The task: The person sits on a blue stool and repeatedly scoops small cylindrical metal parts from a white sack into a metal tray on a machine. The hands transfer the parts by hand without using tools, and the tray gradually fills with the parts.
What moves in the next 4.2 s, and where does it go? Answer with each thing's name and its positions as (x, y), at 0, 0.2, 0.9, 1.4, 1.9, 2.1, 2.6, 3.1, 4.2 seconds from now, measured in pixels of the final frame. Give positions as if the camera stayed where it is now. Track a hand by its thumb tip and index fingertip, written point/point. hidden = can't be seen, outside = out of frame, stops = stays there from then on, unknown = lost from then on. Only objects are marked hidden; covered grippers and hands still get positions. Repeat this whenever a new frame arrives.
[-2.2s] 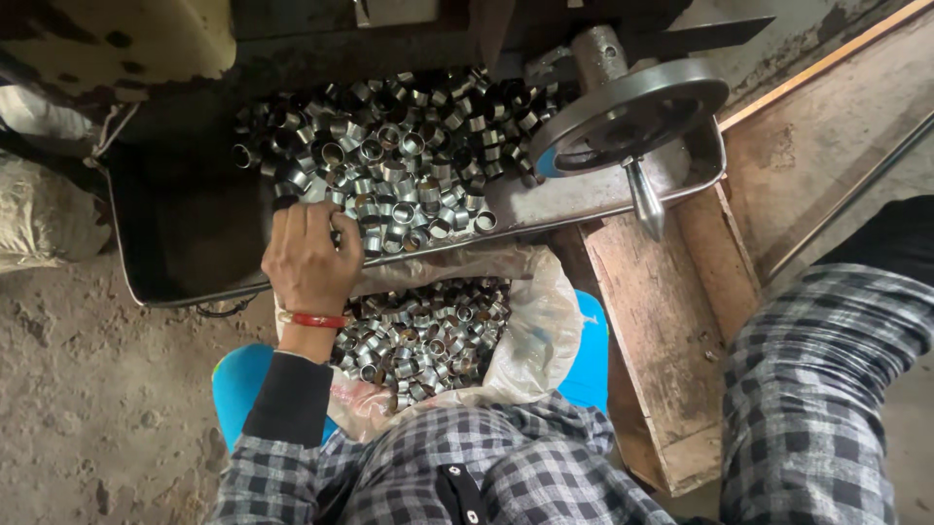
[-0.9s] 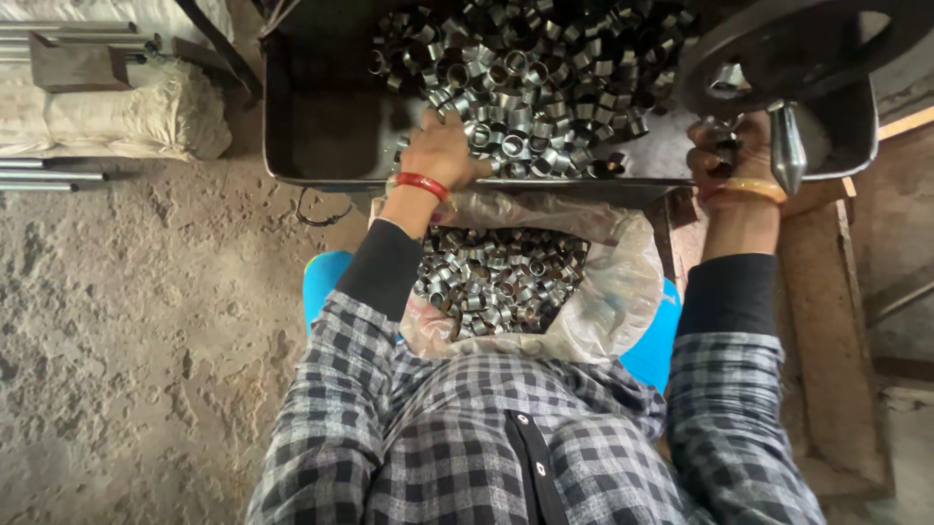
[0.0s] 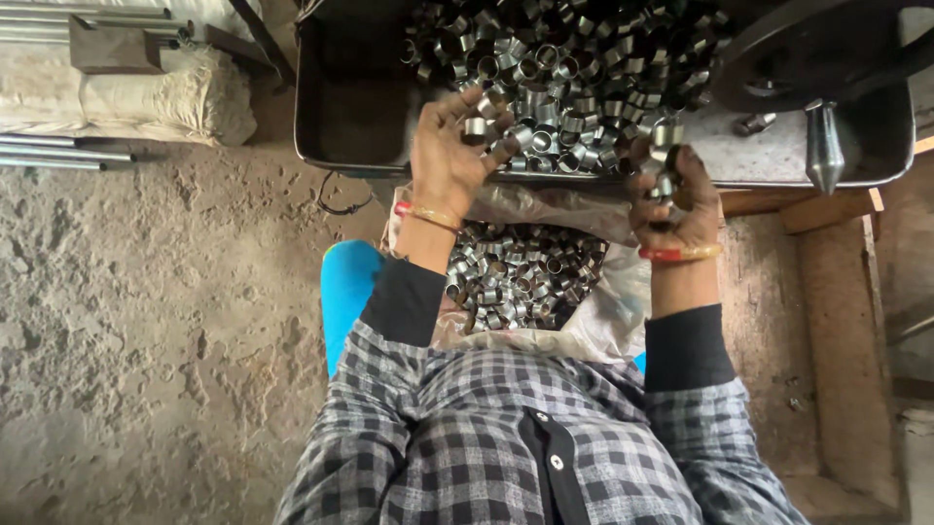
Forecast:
handful of metal rings: (486, 124) (523, 159) (535, 293) (522, 277) hidden hidden hidden hidden hidden
handful of metal rings: (664, 165) (638, 206) (585, 295) (601, 292) (596, 285) (568, 290) (537, 293) (529, 296) (498, 306)
left hand: (452, 104)/(479, 95) (477, 135)/(509, 130) (531, 269)/(550, 255) (525, 273)/(522, 250) (516, 269)/(506, 248) (518, 263)/(543, 269) (512, 268)/(539, 270) (517, 278)/(533, 266) (493, 274)/(521, 274)
right hand: (695, 152)/(658, 139) (655, 189)/(629, 171) (577, 279)/(554, 252) (612, 268)/(582, 250) (615, 260)/(590, 245) (593, 265)/(575, 244) (616, 258)/(594, 246) (633, 262)/(611, 258) (667, 136)/(681, 111)

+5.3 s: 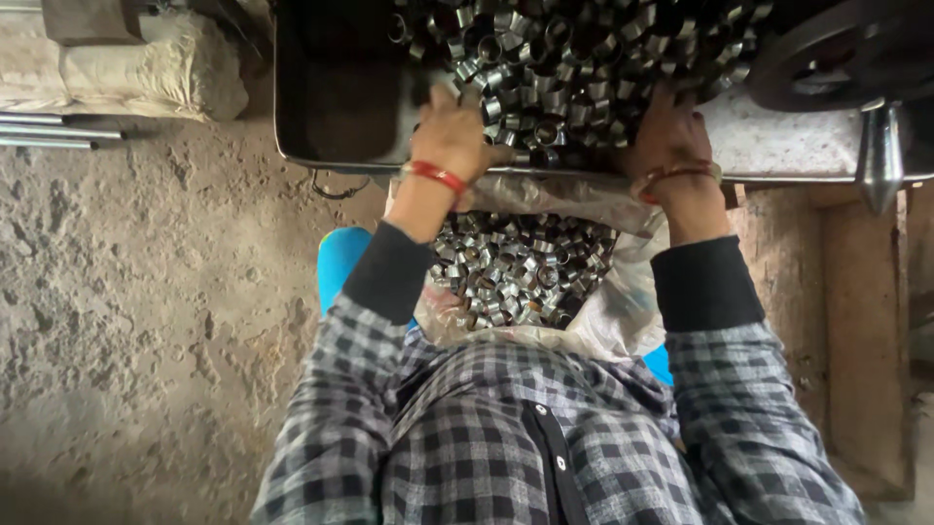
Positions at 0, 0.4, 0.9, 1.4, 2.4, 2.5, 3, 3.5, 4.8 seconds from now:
handful of metal rings: hidden (456, 89) (537, 247) (532, 275) hidden hidden hidden hidden hidden
handful of metal rings: hidden hidden (629, 168) (599, 209) (609, 269) (607, 267) (579, 290) (567, 285) hidden
left hand: (497, 153)/(461, 93) (482, 99)/(465, 66) (519, 201)/(555, 204) (527, 221)/(560, 238) (525, 245)/(530, 233) (524, 212)/(530, 200) (518, 158)/(504, 108) (501, 122)/(503, 87) (509, 141)/(496, 67)
right hand: (612, 154)/(669, 85) (690, 99)/(702, 87) (606, 175)/(626, 147) (578, 221)/(597, 195) (626, 242)/(616, 226) (626, 246)/(608, 224) (592, 261)/(562, 267) (587, 278)/(570, 264) (697, 116)/(742, 85)

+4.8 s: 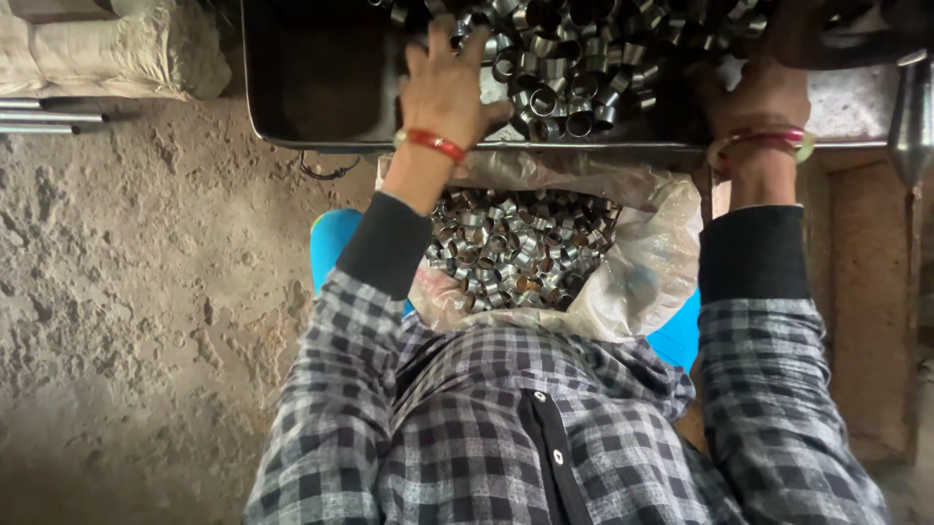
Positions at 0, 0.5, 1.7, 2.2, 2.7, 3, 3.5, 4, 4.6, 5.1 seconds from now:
handful of metal rings: hidden (486, 53) (546, 223) (519, 215) hidden hidden hidden hidden hidden hidden
handful of metal rings: hidden hidden hidden hidden (566, 204) (550, 222) hidden hidden hidden hidden
left hand: (501, 108)/(483, 25) (500, 80)/(489, 30) (526, 197)/(542, 191) (509, 219)/(514, 212) (499, 213)/(530, 218) (498, 214)/(531, 216) (523, 244)/(521, 240) (566, 116)/(547, 49) (554, 114)/(550, 39) (506, 42)/(509, 4)
right hand: (704, 72)/(753, 35) (734, 62)/(755, 50) (747, 58)/(756, 46) (661, 108)/(702, 57) (565, 219)/(566, 182) (542, 234)/(533, 201) (639, 202)/(622, 185) (620, 108)/(658, 55) (626, 83)/(681, 36) (634, 75)/(685, 42)

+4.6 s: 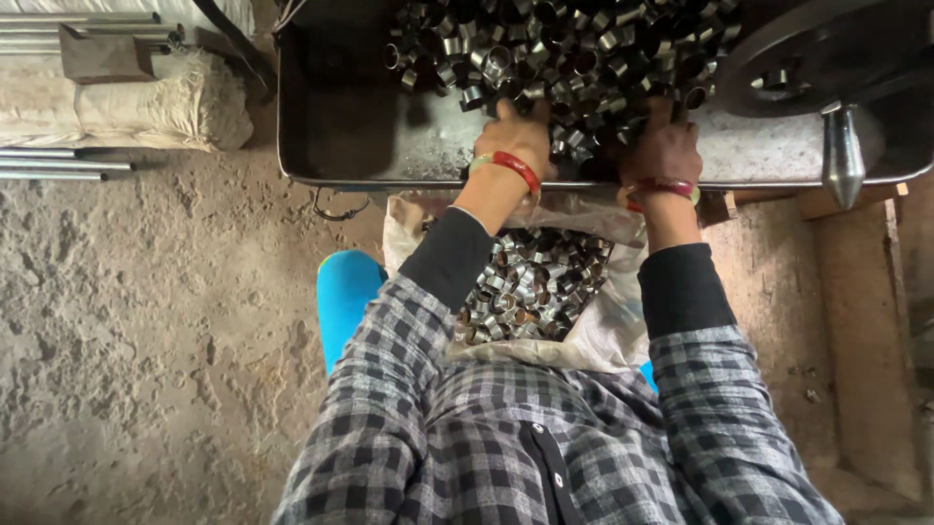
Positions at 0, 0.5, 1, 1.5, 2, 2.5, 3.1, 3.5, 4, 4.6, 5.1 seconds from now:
handful of metal rings: hidden (504, 114) (515, 149) hidden hidden hidden hidden hidden hidden hidden hidden
handful of metal rings: hidden hidden hidden hidden (664, 121) (561, 270) (632, 286) hidden hidden hidden hidden
handful of metal rings: hidden hidden hidden hidden hidden hidden hidden hidden (423, 82) (454, 147) (515, 248)
left hand: (542, 171)/(538, 107) (497, 113)/(500, 81) (502, 176)/(509, 122) (506, 274)/(540, 230) (480, 257)/(496, 233) (488, 251)/(516, 248) (517, 272)/(515, 251) (419, 130)/(347, 69) (466, 119)/(443, 75) (423, 131)/(445, 110) (496, 223)/(518, 208)
right hand: (607, 143)/(653, 106) (614, 137)/(658, 109) (618, 143)/(655, 113) (624, 143)/(659, 113) (640, 132)/(654, 110) (554, 263)/(551, 241) (652, 266)/(639, 257) (741, 158)/(756, 143) (684, 131)/(706, 84) (679, 140)/(694, 96) (654, 197)/(651, 181)

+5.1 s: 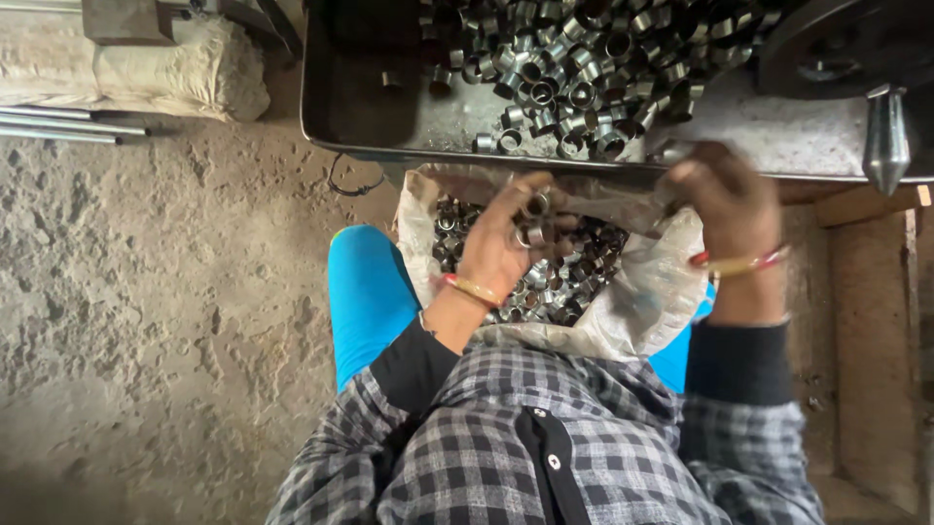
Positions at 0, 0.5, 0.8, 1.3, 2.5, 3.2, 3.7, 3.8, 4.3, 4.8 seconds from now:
handful of metal rings: (537, 219) (545, 269) hidden hidden hidden hidden hidden hidden hidden hidden
handful of metal rings: (674, 157) (646, 247) (756, 137) hidden hidden hidden hidden hidden hidden hidden
handful of metal rings: hidden hidden hidden hidden (620, 199) (650, 242) (631, 258) (635, 259) (620, 263) (609, 264)
handful of metal rings: hidden hidden hidden hidden hidden hidden hidden hidden (503, 128) (543, 249)
left hand: (520, 191)/(543, 180) (561, 273)/(560, 237) (478, 127)/(463, 90) (534, 150)/(493, 85) (532, 198)/(552, 180) (558, 250)/(559, 218) (520, 134)/(523, 101) (507, 129)/(521, 100) (497, 139)/(502, 97) (536, 264)/(554, 228)
right hand: (683, 173)/(681, 157) (623, 265)/(627, 239) (704, 174)/(737, 138) (601, 150)/(649, 110) (617, 194)/(617, 187) (644, 234)/(640, 222) (670, 241)/(641, 233) (669, 243)/(642, 236) (651, 246)/(629, 244) (643, 251)/(626, 247)

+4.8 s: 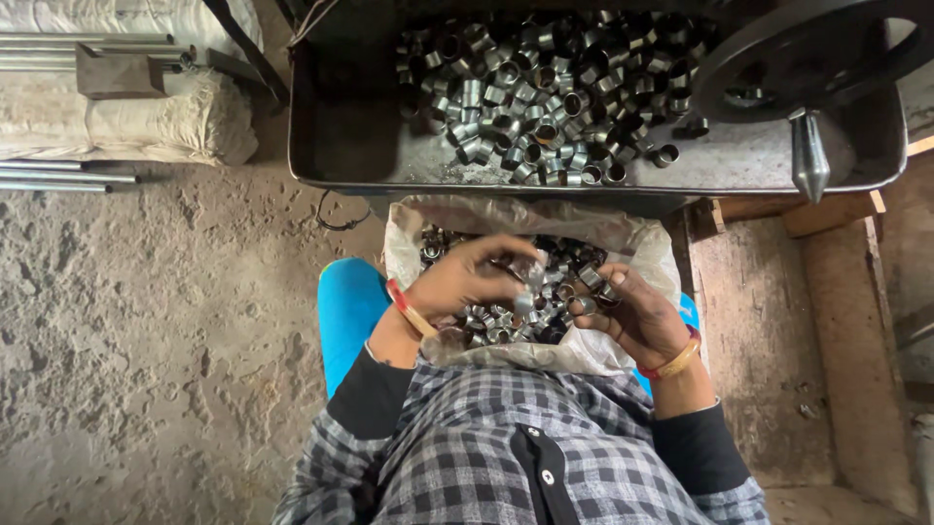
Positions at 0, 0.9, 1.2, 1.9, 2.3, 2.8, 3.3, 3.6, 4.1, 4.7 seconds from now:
handful of metal rings: (588, 289) (527, 303) (523, 325) hidden hidden hidden hidden hidden hidden hidden
handful of metal rings: hidden hidden hidden hidden (436, 89) (458, 145) (517, 252) (494, 245) (503, 254) (518, 267)
handful of metal rings: hidden hidden hidden hidden hidden hidden (622, 92) (676, 90) (544, 243) (572, 268)
left hand: (517, 292)/(532, 257) (504, 274)/(531, 276) (531, 293)/(552, 277) (515, 160)/(499, 85) (457, 81)/(453, 57) (428, 130)/(456, 106) (511, 251)/(531, 228) (489, 243)/(518, 232) (496, 248)/(533, 244) (512, 261)/(547, 253)
right hand: (619, 275)/(603, 271) (541, 301)/(532, 267) (558, 284)/(544, 249) (542, 156)/(584, 63) (564, 133)/(590, 63) (592, 117)/(604, 77) (597, 117)/(613, 80) (650, 86)/(656, 68) (546, 229)/(544, 225) (567, 246)/(577, 226)

